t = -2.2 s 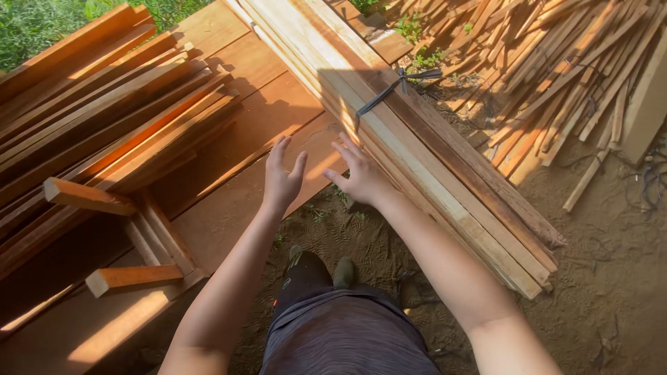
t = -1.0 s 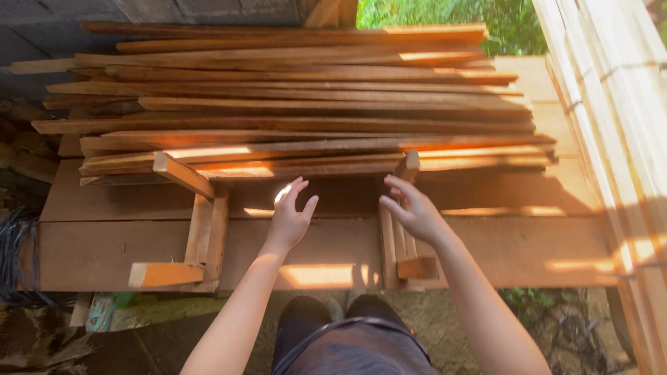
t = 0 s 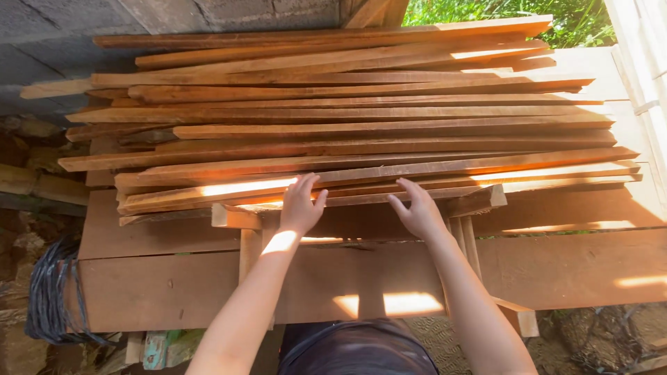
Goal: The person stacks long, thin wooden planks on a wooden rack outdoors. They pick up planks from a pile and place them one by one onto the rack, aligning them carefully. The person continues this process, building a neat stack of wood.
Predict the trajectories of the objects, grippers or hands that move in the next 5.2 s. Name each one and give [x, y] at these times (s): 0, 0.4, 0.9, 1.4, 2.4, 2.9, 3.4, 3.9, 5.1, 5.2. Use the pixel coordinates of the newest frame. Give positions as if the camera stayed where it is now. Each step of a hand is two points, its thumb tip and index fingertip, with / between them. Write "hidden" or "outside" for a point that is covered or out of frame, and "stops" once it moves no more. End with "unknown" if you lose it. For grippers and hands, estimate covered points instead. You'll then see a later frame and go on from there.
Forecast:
short pale wooden plank: [391, 128] [391, 128] [386, 131] [370, 155] [348, 239] [353, 297] [352, 295] [352, 293] [356, 296] [356, 296]
long thin knotted wooden plank: [339, 147] [339, 147] [339, 147] [339, 147] [339, 147] [339, 147] [339, 147] [339, 147] [351, 158] [354, 176]
left hand: [326, 192]/[319, 178] [326, 189]/[315, 176] [327, 149]/[315, 131] [333, 175]/[317, 163] [322, 249]/[313, 232] [325, 308]/[316, 291] [323, 301]/[314, 285] [325, 301]/[314, 289] [307, 167]/[297, 159] [309, 184]/[298, 175]
right hand: [391, 199]/[398, 183] [395, 173]/[402, 165] [403, 143]/[406, 126] [398, 166]/[408, 147] [374, 242]/[376, 228] [381, 304]/[386, 285] [380, 304]/[381, 282] [381, 300]/[385, 283] [389, 164]/[406, 155] [400, 182]/[421, 176]

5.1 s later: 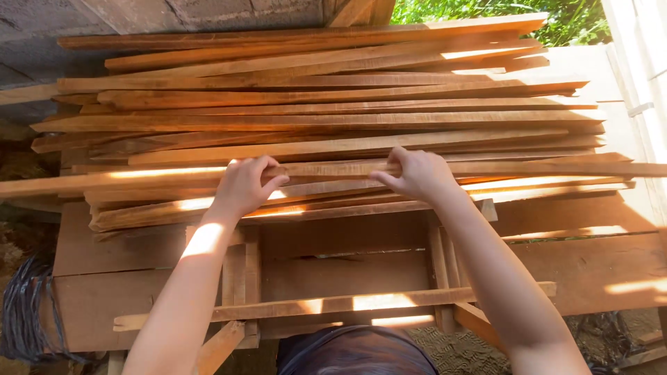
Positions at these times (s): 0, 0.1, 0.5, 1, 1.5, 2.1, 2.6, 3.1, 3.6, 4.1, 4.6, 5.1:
long thin knotted wooden plank: [333, 170] [335, 193] [340, 283] [346, 286] [345, 295] stops
tan wooden plank with pointed tip: [323, 122] [323, 122] [323, 122] [323, 122] [323, 122] [323, 122] [335, 137] [332, 180] stops
long reddish wooden plank: [333, 107] [333, 107] [333, 107] [333, 107] [333, 107] [333, 107] [333, 107] [333, 107] [327, 117] [329, 144] [330, 176] [330, 176]
left hand: [285, 179]/[274, 169] [286, 202]/[274, 189] [308, 296]/[302, 282] [311, 305]/[303, 280] [310, 302]/[301, 292] [285, 156]/[269, 136] [278, 147]/[270, 128] [281, 156]/[273, 156] [300, 139]/[288, 112] [292, 152]/[289, 142] [299, 142]/[293, 126] [306, 146]/[294, 130]
right hand: [374, 177]/[393, 165] [385, 201]/[408, 192] [392, 285]/[394, 279] [375, 300]/[380, 280] [373, 303]/[378, 290] [362, 158]/[371, 133] [370, 152]/[375, 131] [381, 151]/[390, 151] [374, 137]/[387, 108] [389, 155]/[396, 142] [385, 141]/[388, 124] [378, 140]/[384, 116]

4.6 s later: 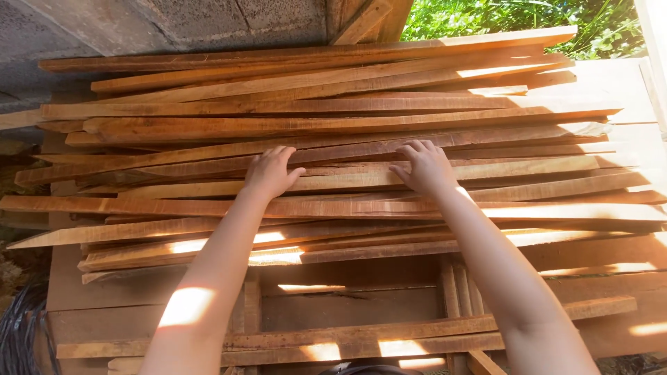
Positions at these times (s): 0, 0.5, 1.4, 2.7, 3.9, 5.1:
short pale wooden plank: [346, 351] [346, 351] [346, 351] [346, 351] [346, 356] [346, 300]
brown plank with dark tapered ends: [342, 152] [345, 152] [342, 306] [344, 313] [351, 325] [349, 327]
left hand: [300, 170]/[294, 150] [309, 173]/[295, 154] [268, 329]/[256, 297] [323, 361]/[323, 330] [310, 350]/[315, 335] [310, 337]/[321, 314]
right hand: [394, 169]/[398, 150] [386, 166]/[393, 139] [397, 310]/[406, 285] [378, 319]/[374, 301] [388, 358]/[372, 330] [389, 347]/[377, 310]

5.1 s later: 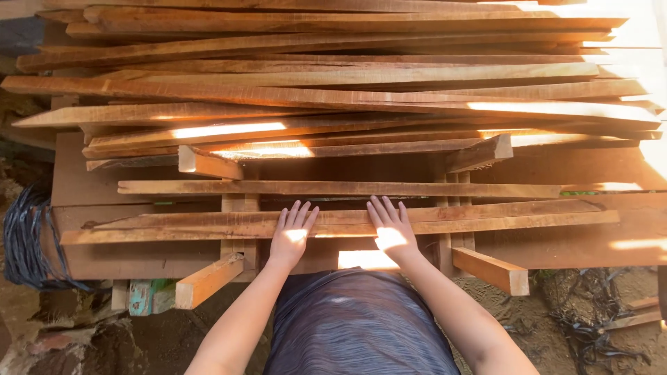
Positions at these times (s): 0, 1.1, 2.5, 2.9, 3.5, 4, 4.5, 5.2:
short pale wooden plank: [340, 189] [340, 189] [340, 189] [345, 205] [348, 228] [355, 216] [348, 217] [346, 229]
long thin knotted wooden plank: [342, 229] [335, 188] [333, 181] [333, 192] [355, 188] stops
brown plank with dark tapered ends: [342, 218] [345, 227] [348, 243] stops
left hand: [305, 230]/[317, 209] [309, 214]/[307, 211] [320, 252]/[312, 237] [324, 246]/[310, 207] [322, 251]/[310, 219] [323, 250]/[306, 214] [322, 249]/[306, 207] [324, 252]/[311, 225]
right hand: [379, 240]/[369, 205] [372, 225]/[373, 210] [352, 194]/[356, 171] [359, 201]/[360, 195] [354, 197]/[359, 191] [345, 217]/[365, 216] [345, 226]/[356, 215] [344, 235]/[358, 233]

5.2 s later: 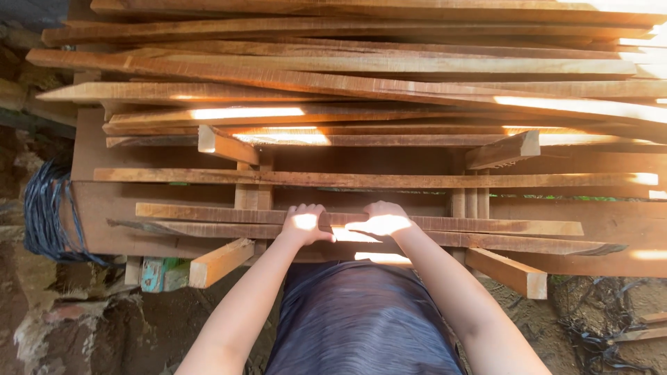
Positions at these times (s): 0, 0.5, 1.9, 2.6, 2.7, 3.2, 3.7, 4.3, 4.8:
long thin knotted wooden plank: [370, 180] [370, 180] [367, 204] [361, 199] [357, 200] [365, 199] [364, 197] [358, 176] [358, 176]
left hand: [334, 243]/[322, 215] [335, 243]/[325, 201] [335, 238]/[320, 188] [335, 236]/[319, 189] [334, 236]/[320, 189] [336, 235]/[319, 188] [334, 238]/[320, 190] [350, 186]/[340, 165] [318, 107]/[312, 75]
right hand: [356, 226]/[370, 225] [354, 222]/[362, 207] [357, 205]/[379, 210] [359, 205]/[368, 191] [358, 210]/[367, 192] [353, 199]/[366, 191] [351, 201]/[367, 191] [369, 118]/[376, 98] [387, 105]/[398, 77]

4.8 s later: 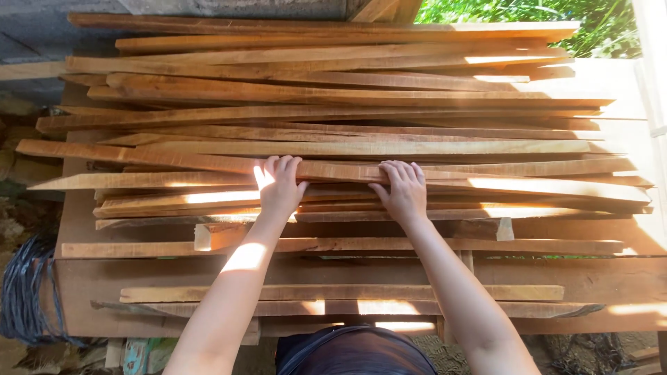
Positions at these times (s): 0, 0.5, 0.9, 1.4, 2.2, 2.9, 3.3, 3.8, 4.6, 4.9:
long reddish wooden plank: [337, 172] [331, 202] [335, 227] [328, 281] [346, 278] [349, 287] [351, 282] [352, 285] stops
left hand: [306, 187]/[300, 159] [308, 213]/[305, 193] [306, 240]/[299, 210] [311, 292]/[309, 274] [325, 287]/[317, 270] [329, 308]/[317, 276] stops
right hand: [372, 188]/[381, 164] [379, 215]/[384, 194] [398, 245]/[401, 220] [377, 295]/[377, 275] [390, 290]/[390, 271] [364, 295]/[376, 284] [359, 293]/[373, 279] [359, 289]/[368, 278] [354, 294]/[371, 284] [354, 297]/[371, 286]

